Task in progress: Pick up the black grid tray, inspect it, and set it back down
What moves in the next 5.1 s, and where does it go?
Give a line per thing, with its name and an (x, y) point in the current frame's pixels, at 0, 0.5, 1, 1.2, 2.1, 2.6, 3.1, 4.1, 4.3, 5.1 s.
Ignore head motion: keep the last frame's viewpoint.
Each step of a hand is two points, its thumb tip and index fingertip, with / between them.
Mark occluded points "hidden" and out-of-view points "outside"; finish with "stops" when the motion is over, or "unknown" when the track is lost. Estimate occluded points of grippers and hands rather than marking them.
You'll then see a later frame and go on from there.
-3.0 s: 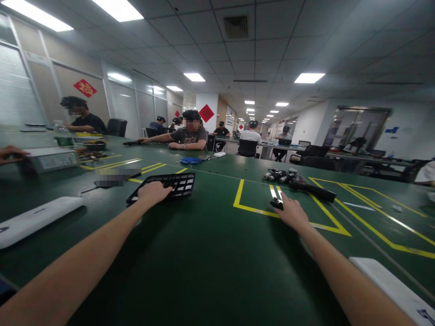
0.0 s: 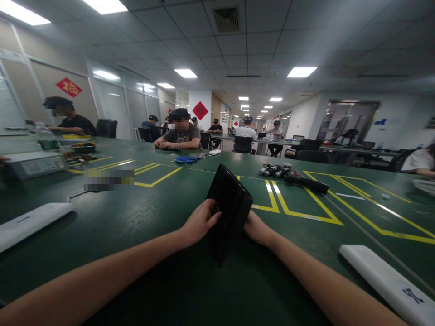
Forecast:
black grid tray: (228, 211) (232, 218) (232, 219) (232, 219) (231, 219) (231, 219) (230, 220) (187, 188) stops
left hand: (220, 213)/(218, 207) (208, 205)/(207, 199) (213, 201)/(207, 209) (216, 207)/(214, 210) (218, 214)/(214, 215) (217, 209)/(209, 220) (211, 206)/(210, 207) (189, 186)/(184, 188) (196, 189)/(201, 186) (233, 260)/(245, 242)
right hand: (231, 221)/(225, 210) (230, 228)/(222, 209) (230, 226)/(221, 208) (230, 227)/(220, 210) (229, 226)/(219, 210) (230, 228)/(222, 209) (228, 228)/(220, 209) (270, 202)/(274, 192) (259, 198)/(265, 187) (268, 200)/(271, 193)

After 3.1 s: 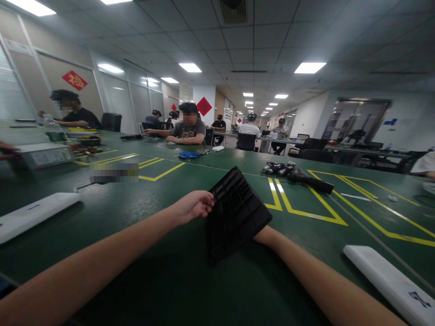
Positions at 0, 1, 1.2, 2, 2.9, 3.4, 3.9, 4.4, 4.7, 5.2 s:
black grid tray: (236, 214) (191, 182) (192, 181) (193, 183) (193, 183) (194, 182) (245, 193) (249, 210) stops
small black device: hidden (274, 197) (273, 197) (273, 197) (277, 198) (277, 198) (259, 205) hidden hidden hidden
left hand: (215, 200)/(214, 201) (193, 180)/(187, 182) (200, 183)/(205, 180) (238, 254)/(249, 237) (190, 167)/(191, 167) (189, 183)/(185, 181) (238, 196)/(232, 194) (228, 208)/(228, 201) (219, 197)/(218, 198) (227, 209)/(227, 207)
right hand: (233, 222)/(224, 203) (275, 199)/(279, 189) (264, 194)/(269, 183) (273, 196)/(276, 190) (277, 201)/(279, 196) (278, 200)/(279, 195) (247, 210)/(243, 197) (246, 217)/(237, 202) stops

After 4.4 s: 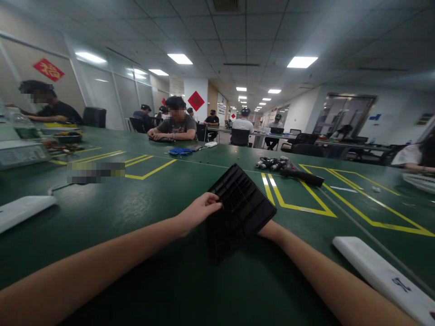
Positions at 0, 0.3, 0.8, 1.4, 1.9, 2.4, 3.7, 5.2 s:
black grid tray: (239, 209) (240, 211) (240, 212) (239, 212) (238, 211) (238, 211) (169, 168) (171, 173)
left hand: (217, 207)/(218, 201) (208, 197)/(207, 197) (216, 209)/(216, 206) (215, 215)/(223, 211) (220, 201)/(216, 206) (220, 206)/(217, 209) (177, 170)/(167, 173) (201, 197)/(206, 199)
right hand: (236, 217)/(226, 201) (236, 218)/(228, 200) (235, 218)/(225, 202) (236, 217)/(229, 201) (234, 217)/(225, 200) (234, 219)/(225, 201) (279, 194)/(278, 186) (279, 197)/(280, 191)

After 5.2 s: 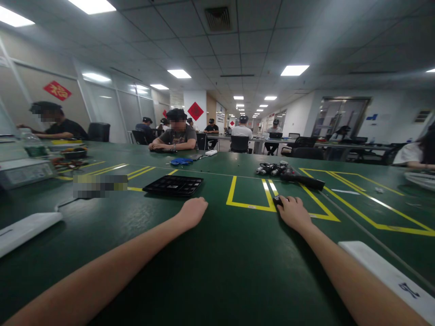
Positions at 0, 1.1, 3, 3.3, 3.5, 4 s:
black grid tray: (173, 186) (183, 181) (240, 218) stops
left hand: (202, 208)/(208, 209) (186, 183)/(177, 188) (224, 214)/(222, 215) (225, 216)/(223, 215) (223, 216)/(221, 217) (222, 216)/(219, 220)
right hand: (278, 205)/(279, 198) (277, 202)/(277, 191) (238, 226)/(228, 213) unknown

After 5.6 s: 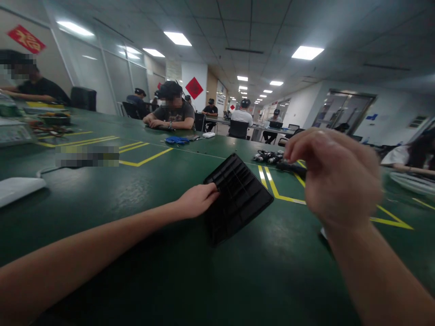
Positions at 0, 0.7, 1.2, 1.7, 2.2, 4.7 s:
black grid tray: (235, 197) (236, 198) (237, 196) (206, 164) (179, 164) (183, 165)
small black device: (324, 235) hidden hidden (249, 182) (275, 189) (271, 184)
left hand: (218, 195)/(214, 200) (212, 186)/(213, 187) (225, 202)/(221, 190) (201, 168)/(193, 166) (181, 158)/(177, 159) (181, 165)/(170, 170)
right hand: (310, 155)/(291, 167) (234, 211)/(225, 195) (231, 205)/(222, 191) (250, 189)/(249, 170) (274, 183)/(280, 174) (272, 187)/(272, 180)

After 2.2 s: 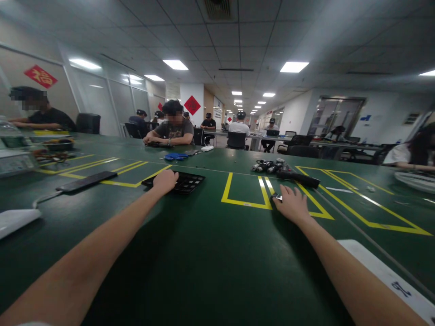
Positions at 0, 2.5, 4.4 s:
black grid tray: (176, 182) (180, 183) (237, 221)
left hand: (178, 176)/(174, 177) (178, 184)/(166, 189) (212, 212)/(214, 212)
right hand: (275, 196)/(280, 185) (273, 201)/(272, 192) (232, 227)/(221, 209)

